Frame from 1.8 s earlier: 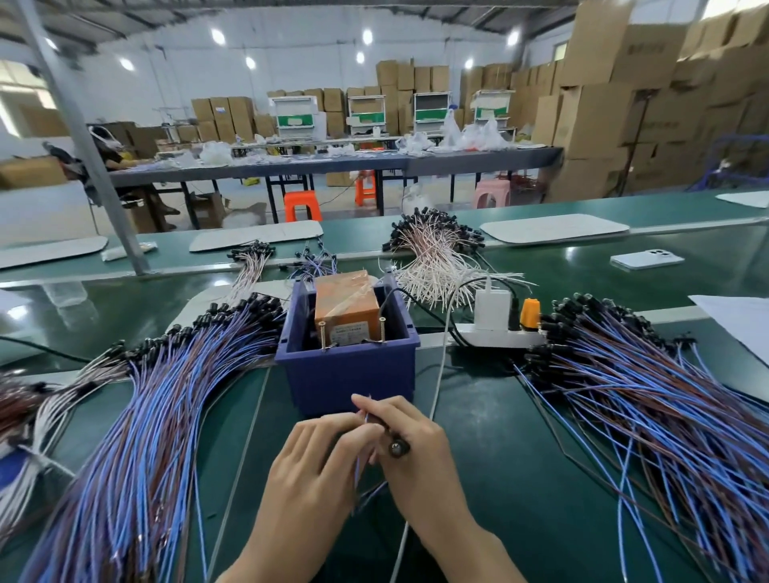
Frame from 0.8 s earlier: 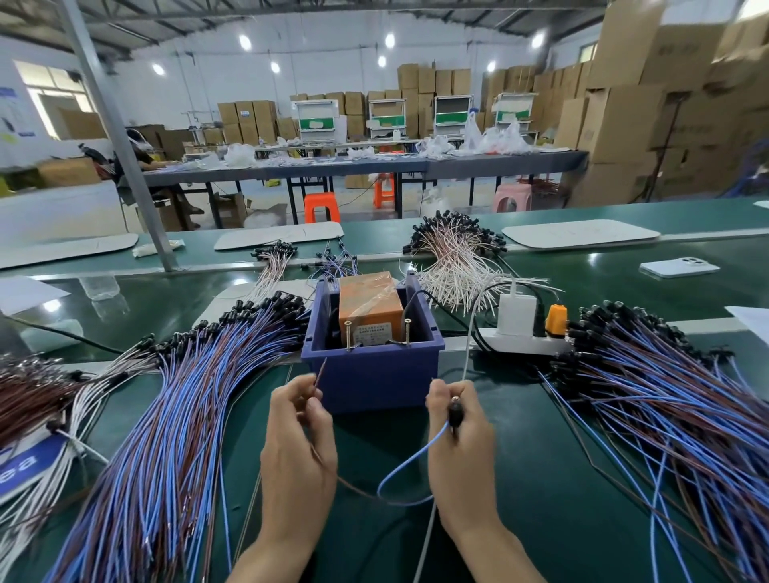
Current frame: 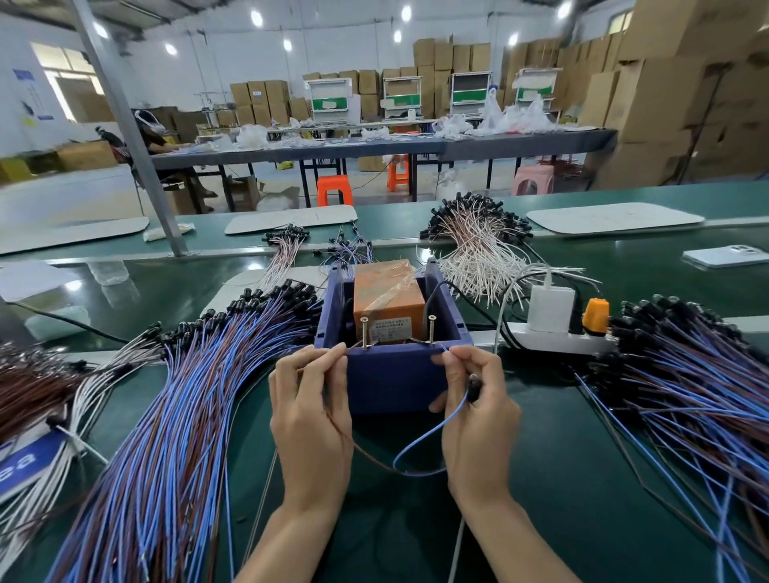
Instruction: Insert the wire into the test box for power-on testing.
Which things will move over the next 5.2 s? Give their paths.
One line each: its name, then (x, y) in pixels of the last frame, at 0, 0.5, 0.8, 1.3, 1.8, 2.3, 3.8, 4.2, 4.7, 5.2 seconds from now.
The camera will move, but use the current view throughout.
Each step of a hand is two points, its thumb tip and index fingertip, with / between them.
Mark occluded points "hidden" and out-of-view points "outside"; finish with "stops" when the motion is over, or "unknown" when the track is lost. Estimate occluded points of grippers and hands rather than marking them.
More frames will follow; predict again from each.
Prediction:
blue and brown wire with black indicator lamp: (406, 466) (400, 473) (399, 474) (403, 482) (400, 484) (400, 487) (401, 492) (402, 492) (405, 498) (400, 490)
left hand: (340, 361)/(340, 346) (339, 364)/(339, 362) (339, 362)/(339, 363) (342, 364)/(341, 363) (341, 364)/(340, 363) (341, 364)/(341, 362) (345, 367)/(343, 361) (345, 367)/(342, 360) (346, 370)/(344, 367) (335, 400)/(336, 397)
right hand: (454, 352)/(449, 354) (456, 364)/(450, 357) (449, 358)/(446, 355) (457, 357)/(451, 361) (444, 365)/(454, 386) (445, 359)/(440, 345) (444, 356)/(438, 350) (442, 367)/(443, 374) (470, 364)/(451, 357) (474, 403)/(472, 370)

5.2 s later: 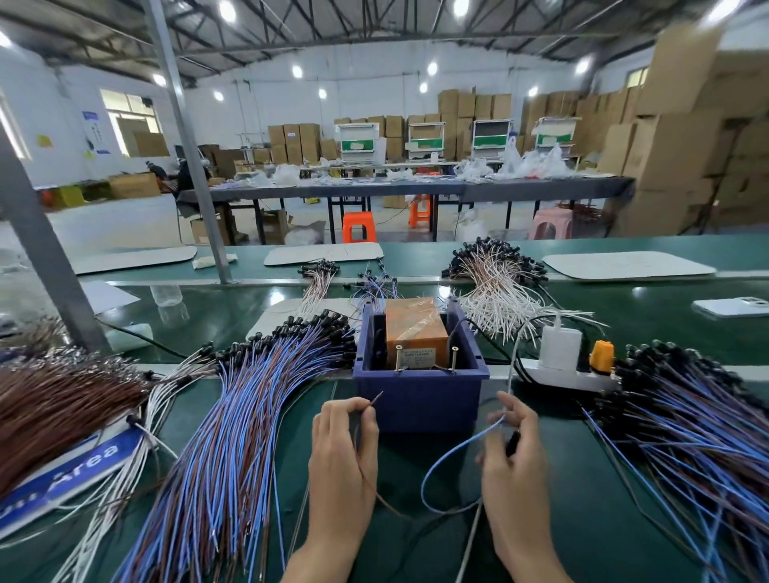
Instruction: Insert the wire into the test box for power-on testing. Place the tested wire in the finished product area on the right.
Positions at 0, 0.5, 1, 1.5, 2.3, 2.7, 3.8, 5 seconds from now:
blue and brown wire with black indicator lamp: (427, 493) (485, 522) (678, 473) (732, 285) hidden hidden hidden hidden
left hand: (374, 412)/(375, 410) (327, 447)/(336, 408) (660, 330)/(728, 300) (666, 200)/(694, 213) (719, 384)/(732, 394) (574, 450)/(597, 471) (212, 356)/(233, 358) (221, 323)/(230, 335)
right hand: (490, 424)/(490, 394) (584, 426)/(580, 388) (713, 217)/(674, 129) (760, 311)/(733, 306) outside (572, 449)/(559, 419) (401, 440)/(377, 439) (409, 435)/(386, 429)

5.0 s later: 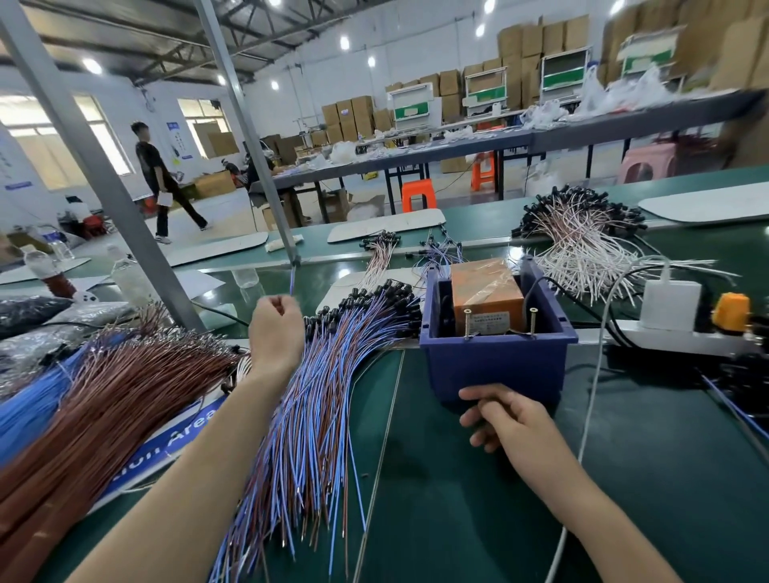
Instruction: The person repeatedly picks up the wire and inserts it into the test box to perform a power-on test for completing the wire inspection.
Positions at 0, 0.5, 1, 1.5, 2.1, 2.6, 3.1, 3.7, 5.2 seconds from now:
blue and brown wire with black indicator lamp: (291, 292) (419, 464) (514, 413) (475, 542) (487, 524) (527, 512) (530, 518) (542, 531) (566, 533)
left hand: (288, 297)/(297, 309) (537, 423)/(540, 423) (459, 399)/(457, 391) (436, 383)/(434, 347) (516, 428)/(485, 357) (440, 396)/(449, 351) (434, 383)/(447, 382) (451, 393)/(460, 366) (440, 348)/(450, 333)
right hand: (484, 405)/(458, 398) (622, 330)/(572, 323) (627, 337)/(598, 345) (522, 382)/(494, 364) (484, 439)/(469, 438) (549, 376)/(535, 370) (532, 375)/(531, 371) (553, 363)/(530, 369) (548, 354)/(545, 359)

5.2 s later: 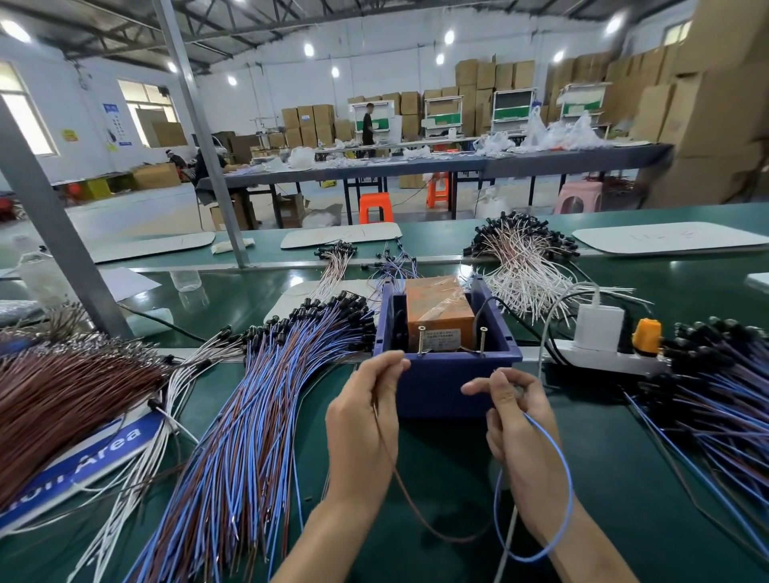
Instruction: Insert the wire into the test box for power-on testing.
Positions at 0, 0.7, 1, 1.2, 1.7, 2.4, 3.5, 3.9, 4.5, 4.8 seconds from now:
blue and brown wire with black indicator lamp: (508, 551) (494, 516) (486, 505) (493, 501) (501, 520) (484, 515) (502, 516) (503, 518) (503, 519) (505, 537)
left hand: (393, 366)/(404, 351) (400, 352)/(405, 347) (403, 355)/(407, 348) (407, 355)/(409, 349) (406, 357)/(409, 351) (407, 360)/(407, 352) (412, 362)/(412, 352) (411, 364)/(411, 353) (412, 365)/(413, 356) (424, 376)/(424, 371)
right hand: (495, 372)/(492, 377) (477, 350)/(475, 357) (490, 346)/(485, 354) (491, 345)/(487, 349) (492, 354)/(494, 352) (479, 359)/(478, 351) (497, 352)/(493, 340) (495, 356)/(492, 342) (495, 354)/(489, 344) (488, 364)/(483, 352)

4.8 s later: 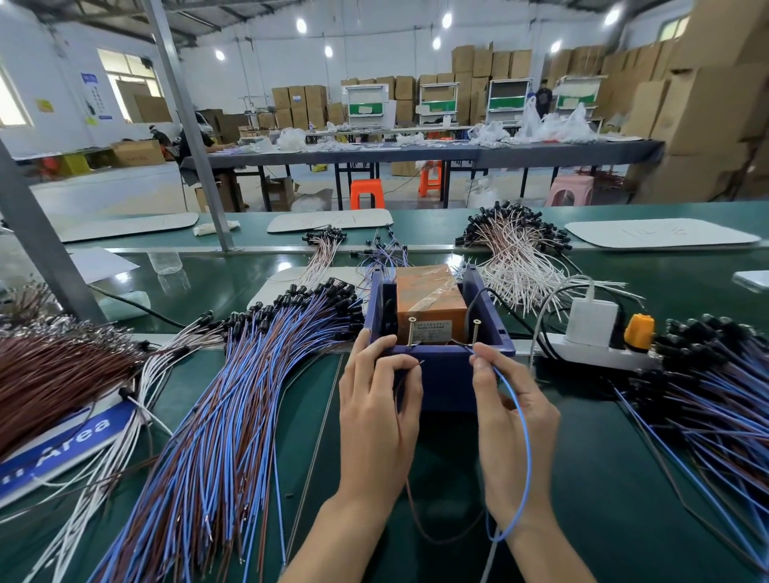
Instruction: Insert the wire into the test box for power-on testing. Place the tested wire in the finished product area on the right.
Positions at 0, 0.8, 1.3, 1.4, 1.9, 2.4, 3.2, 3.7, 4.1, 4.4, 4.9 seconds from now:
blue and brown wire with black indicator lamp: (494, 537) (469, 535) (530, 491) (580, 469) outside outside hidden hidden hidden hidden hidden
left hand: (414, 369)/(414, 364) (394, 441)/(394, 420) (422, 368)/(400, 326) (584, 377)/(561, 331) outside outside (690, 323)/(682, 284) (494, 441)/(513, 459) (265, 361)/(281, 366) (239, 348)/(240, 361) (236, 354)/(228, 374)
right hand: (481, 358)/(477, 346) (539, 411)/(531, 388) (660, 357)/(665, 338) (674, 320)/(687, 297) outside outside outside (506, 432)/(496, 403) (436, 444)/(414, 429) (435, 445)/(415, 431) (439, 443)/(427, 401)

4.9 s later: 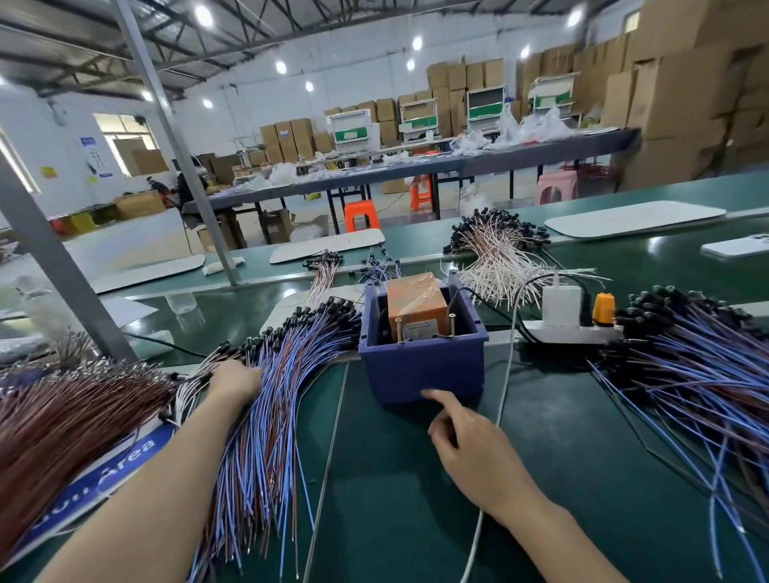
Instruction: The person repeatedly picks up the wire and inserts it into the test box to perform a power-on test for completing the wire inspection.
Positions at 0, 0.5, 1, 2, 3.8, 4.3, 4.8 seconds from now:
blue and brown wire with black indicator lamp: hidden (236, 296) (499, 411) (528, 451) hidden (474, 524) (463, 508)
left hand: (255, 373)/(249, 391) (232, 281)/(242, 282) (493, 423)/(499, 398) (509, 483)/(523, 461) unknown
right hand: (434, 423)/(420, 388) (436, 416)/(428, 378) (489, 387)/(553, 341) (545, 388)/(513, 364) unknown

